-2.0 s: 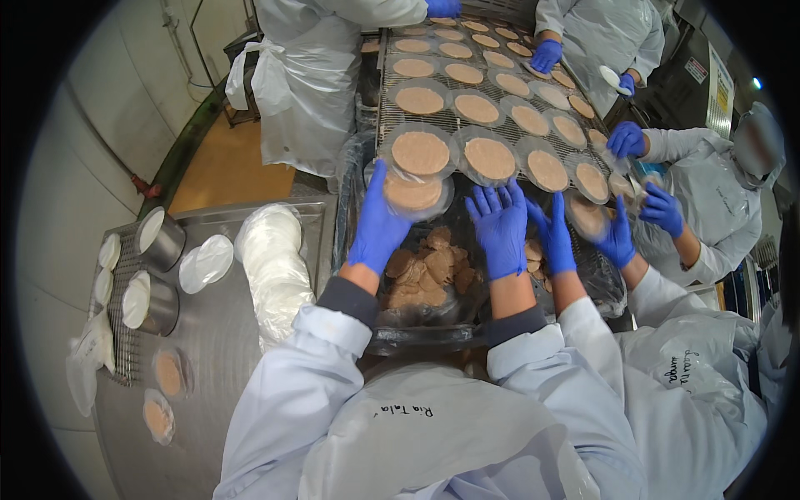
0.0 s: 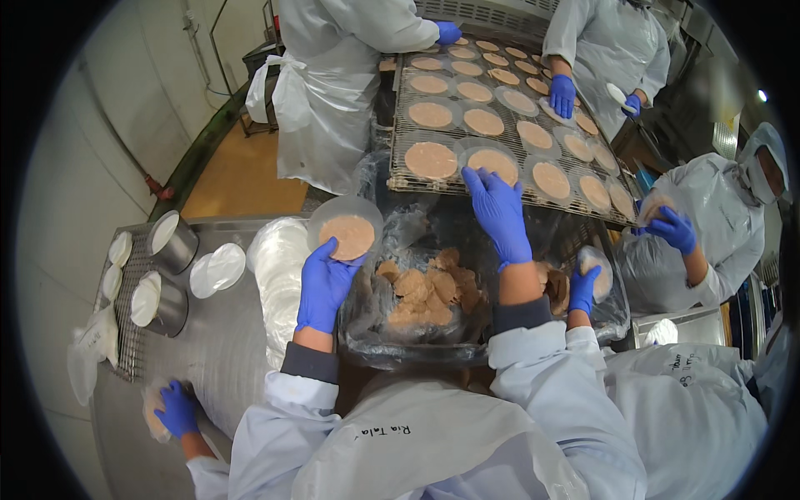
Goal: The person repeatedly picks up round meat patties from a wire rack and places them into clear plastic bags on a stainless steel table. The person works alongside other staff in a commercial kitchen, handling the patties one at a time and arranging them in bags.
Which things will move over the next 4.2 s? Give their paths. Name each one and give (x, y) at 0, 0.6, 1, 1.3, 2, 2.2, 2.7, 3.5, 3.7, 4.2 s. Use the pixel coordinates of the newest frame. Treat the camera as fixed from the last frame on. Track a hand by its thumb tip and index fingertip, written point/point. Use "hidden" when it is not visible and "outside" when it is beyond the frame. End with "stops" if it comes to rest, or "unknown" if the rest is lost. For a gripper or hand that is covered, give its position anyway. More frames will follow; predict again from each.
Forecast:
stack of patties on plastic sheets: (346, 236) (411, 205) (458, 215) (419, 232) (238, 333) (189, 399) (189, 399) hidden hidden hidden
round patty on plastic sheet: (492, 166) (472, 228) hidden hidden hidden hidden hidden hidden hidden hidden
stack of patties on plastic sheets: hidden (498, 153) (498, 153) (498, 153) (459, 227) (404, 226) (379, 210) (409, 224) (406, 241) (421, 220)
round patty on plastic sheet: hidden hidden hidden hidden hidden hidden hidden (434, 166) (434, 166) (447, 184)
left hand: (332, 237)/(343, 227) (393, 216)/(396, 202) (389, 221)/(397, 206) (398, 215)/(413, 213) (246, 333)/(255, 325) (307, 359)/(303, 346) (391, 215)/(380, 199) (384, 212)/(402, 205) (380, 221)/(403, 218) (403, 204)/(421, 201)
right hand: (464, 178)/(482, 170) (512, 215)/(476, 205) (500, 199)/(457, 186) (515, 211)/(496, 207) (487, 223)/(482, 214) (438, 219)/(431, 212) (525, 199)/(501, 190) (431, 216)/(444, 198) (473, 197)/(505, 169) (445, 214)/(450, 186)

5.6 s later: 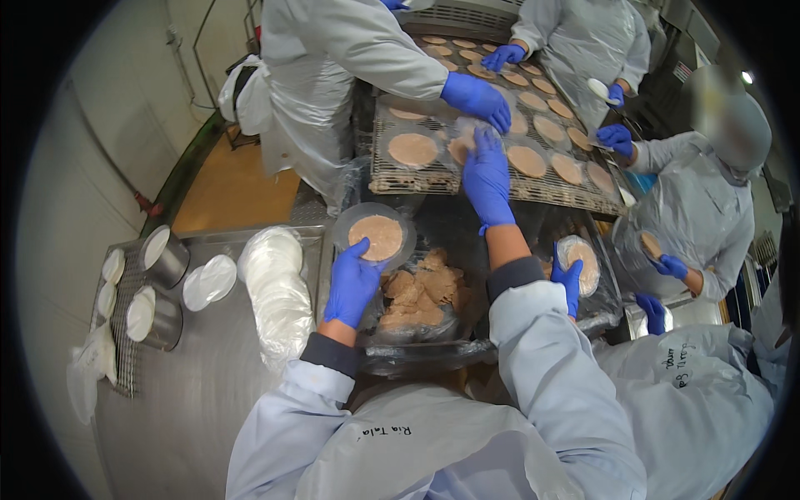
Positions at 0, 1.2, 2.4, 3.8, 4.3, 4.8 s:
stack of patties on plastic sheets: (375, 236) (419, 211) (166, 447) stops
stack of patties on plastic sheets: hidden (469, 154) (437, 229) (398, 227) (413, 189) (321, 249)
left hand: (365, 240)/(374, 230) (364, 222)/(378, 214) (262, 349)/(261, 339) (383, 221)/(397, 217) (406, 190)/(415, 185) (304, 260)/(320, 250)
right hand: (466, 152)/(480, 136) (469, 193)/(428, 184) (454, 229)/(445, 226) (443, 202)/(451, 187) (479, 195)/(481, 175) (344, 288)/(334, 265)

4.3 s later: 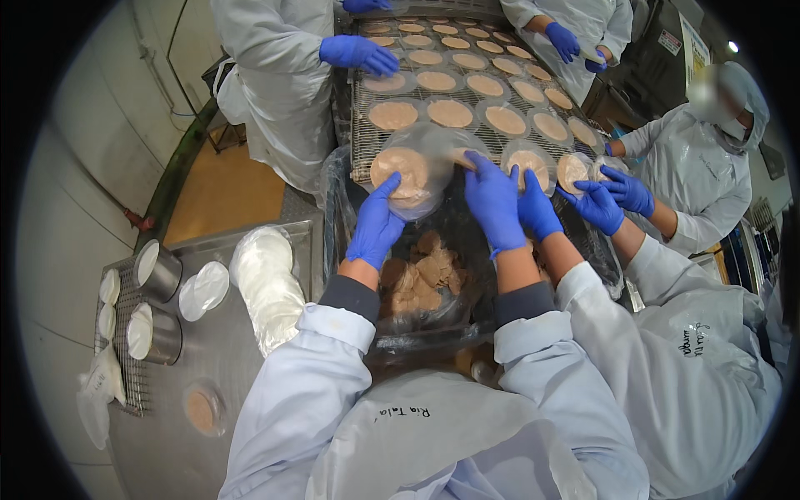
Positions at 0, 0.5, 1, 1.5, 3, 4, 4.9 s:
stack of patties on plastic sheets: (400, 174) (310, 246) (200, 409) stops
stack of patties on plastic sheets: (392, 115) (392, 115) (392, 115) (403, 200) (411, 204) (224, 347) hidden
round patty on plastic sheet: hidden hidden hidden hidden (459, 139) (446, 210) (470, 183)
round patty on plastic sheet: hidden hidden hidden hidden hidden (410, 126) (408, 189)
left hand: (393, 176)/(402, 170) (293, 259)/(309, 246) (232, 303)/(229, 291) (389, 206)/(398, 196) (365, 222)/(356, 207) (220, 352)/(229, 337) (427, 207)/(409, 179)
right hand: (470, 175)/(471, 153) (335, 286)/(323, 262) (466, 164)/(450, 173) (499, 156)/(492, 149) (449, 190)/(417, 185) (452, 211)/(444, 203) (484, 191)/(477, 184)

